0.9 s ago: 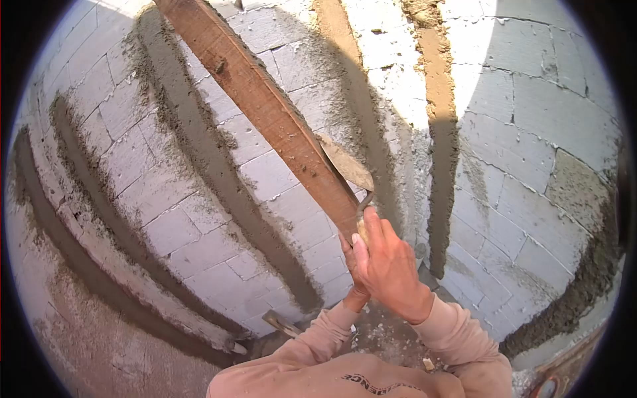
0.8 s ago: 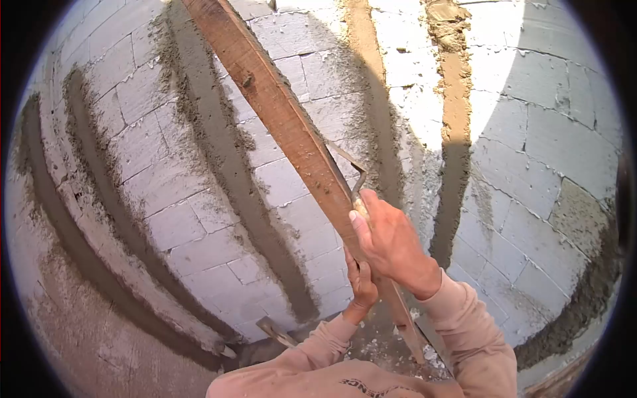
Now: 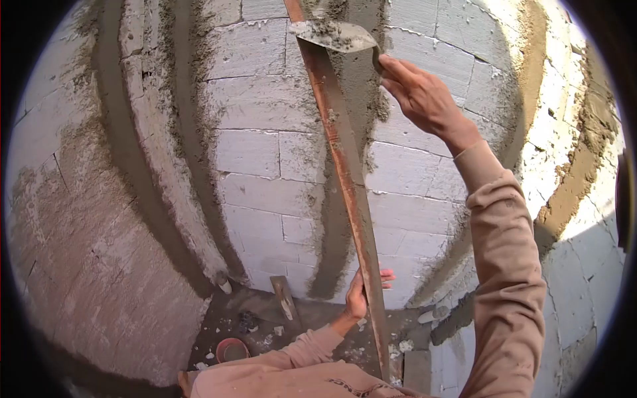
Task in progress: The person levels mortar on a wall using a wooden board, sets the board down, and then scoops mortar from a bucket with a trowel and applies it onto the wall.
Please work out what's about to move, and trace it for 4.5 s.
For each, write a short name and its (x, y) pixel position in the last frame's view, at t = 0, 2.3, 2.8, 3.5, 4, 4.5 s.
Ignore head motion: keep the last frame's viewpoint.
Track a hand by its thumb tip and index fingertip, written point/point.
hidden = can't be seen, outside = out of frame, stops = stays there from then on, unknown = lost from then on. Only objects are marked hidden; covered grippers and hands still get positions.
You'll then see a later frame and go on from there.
long wooden board: (346, 169) hidden (478, 389) (553, 378) hidden hidden
metal trowel with wooden handle: (346, 40) hidden outside stops

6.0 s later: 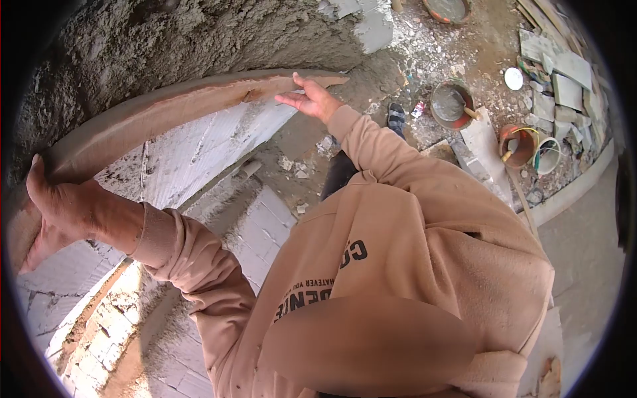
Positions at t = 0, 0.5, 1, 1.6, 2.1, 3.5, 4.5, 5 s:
long wooden board: (119, 129) (120, 129) (116, 126) (116, 120) (114, 117) (111, 107) (86, 109) hidden
right hand: (296, 74)/(291, 81) (299, 71)/(295, 79) (302, 67)/(297, 75) (304, 67)/(300, 75) (307, 63)/(302, 72) (311, 56)/(305, 65) (313, 52)/(303, 56) (316, 53)/(302, 50)

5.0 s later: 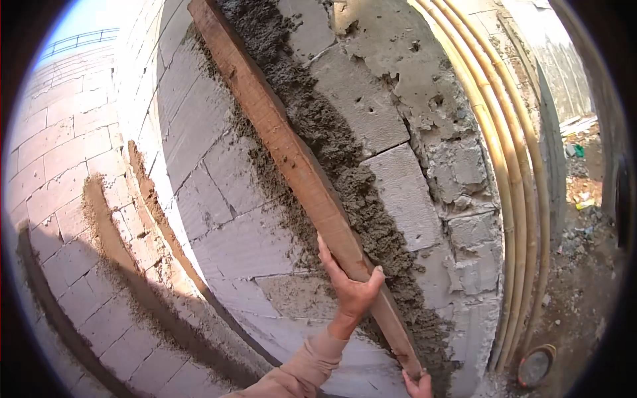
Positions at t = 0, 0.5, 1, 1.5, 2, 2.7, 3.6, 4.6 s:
long wooden board: (317, 199) (324, 192) (350, 186) (304, 240) (343, 307) (350, 307) (316, 250) (332, 242)
left hand: (376, 268)/(322, 239) (379, 275)/(325, 245) (364, 214)/(293, 171) (327, 266)/(268, 232) (333, 267)/(292, 246) (341, 270)/(303, 251) (349, 280)/(297, 253) (353, 273)/(301, 244)
right hand: (423, 370)/(419, 364) (424, 370)/(419, 364) (424, 358)/(420, 352) (408, 373)/(403, 369) (403, 379)/(393, 376) (404, 374)/(399, 374) (410, 372)/(408, 368) (416, 367)/(406, 363)

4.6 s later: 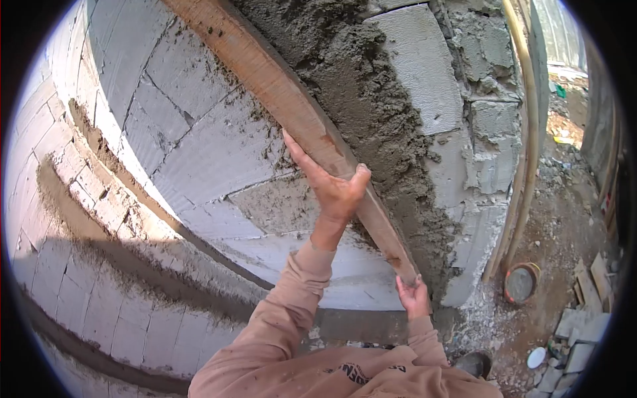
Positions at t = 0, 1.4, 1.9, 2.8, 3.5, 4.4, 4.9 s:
long wooden board: (317, 134) (284, 56) (286, 46) (300, 3) (274, 55) (268, 11) outside
left hand: (361, 165)/(286, 133) (356, 139)/(276, 97) (356, 111)/(264, 65) (350, 10)/outside (329, 116)/(242, 77) (331, 46)/(227, 10) outside
right hand: (419, 275)/(409, 271) (417, 274)/(417, 270) (420, 269)/(414, 260) (433, 261)/(421, 253) (415, 266)/(403, 260) (418, 255)/(406, 249) (432, 225)/(420, 216)

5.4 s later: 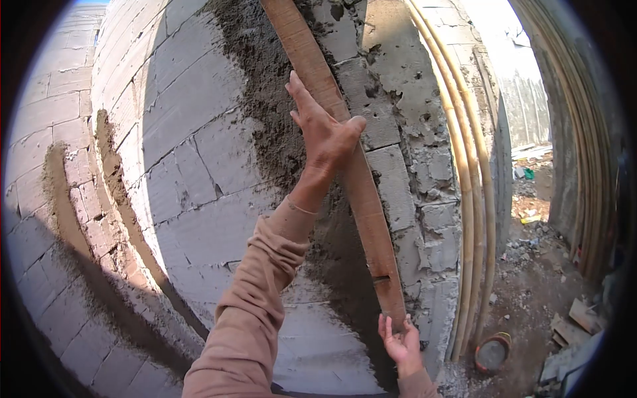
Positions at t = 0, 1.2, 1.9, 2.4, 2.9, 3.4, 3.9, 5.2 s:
long wooden board: (333, 109) (279, 303) (330, 291) (341, 287) (341, 285) (357, 271) (290, 187) (325, 135)
left hand: (358, 119)/(291, 77) (260, 246)/(260, 246) (332, 250)/(301, 224) (348, 251)/(317, 216) (351, 247)/(324, 217) (362, 235)/(333, 204) (350, 235)/(299, 201) (359, 167)/(301, 123)
right hand: (405, 317)/(396, 311) (355, 374)/(338, 376) (384, 358)/(368, 363) (393, 354)/(378, 357) (391, 355)/(378, 354) (400, 348)/(390, 344) (395, 350)/(388, 345) (394, 332)/(385, 326)

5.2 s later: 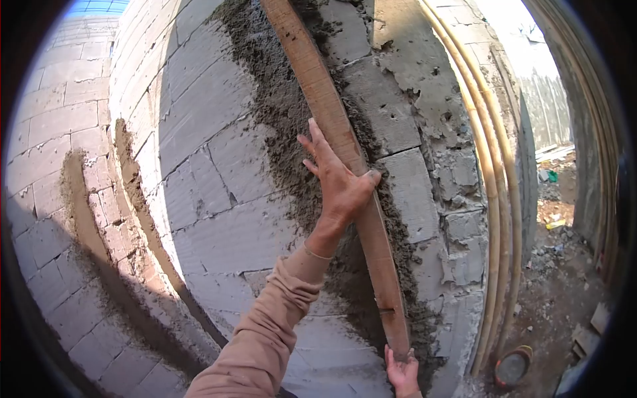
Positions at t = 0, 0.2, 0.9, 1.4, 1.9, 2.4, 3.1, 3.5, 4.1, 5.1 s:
long wooden board: (340, 139) (326, 164) (335, 131) (326, 140) (317, 168) (353, 112) (124, 318) (129, 393) outside outside
left hand: (376, 173)/(310, 126) (370, 219)/(309, 173) (363, 154)/(302, 112) (357, 180)/(291, 134) (353, 212)/(295, 169) (375, 121)/(309, 81) (107, 306)/(74, 267) outside/(113, 375) outside/(121, 381) outside/(123, 383)
right hand: (412, 349)/(404, 342) (407, 360)/(399, 354) (411, 340)/(402, 333) (406, 351)/(395, 344) (398, 357)/(390, 351) (422, 336)/(415, 327) outside outside unknown

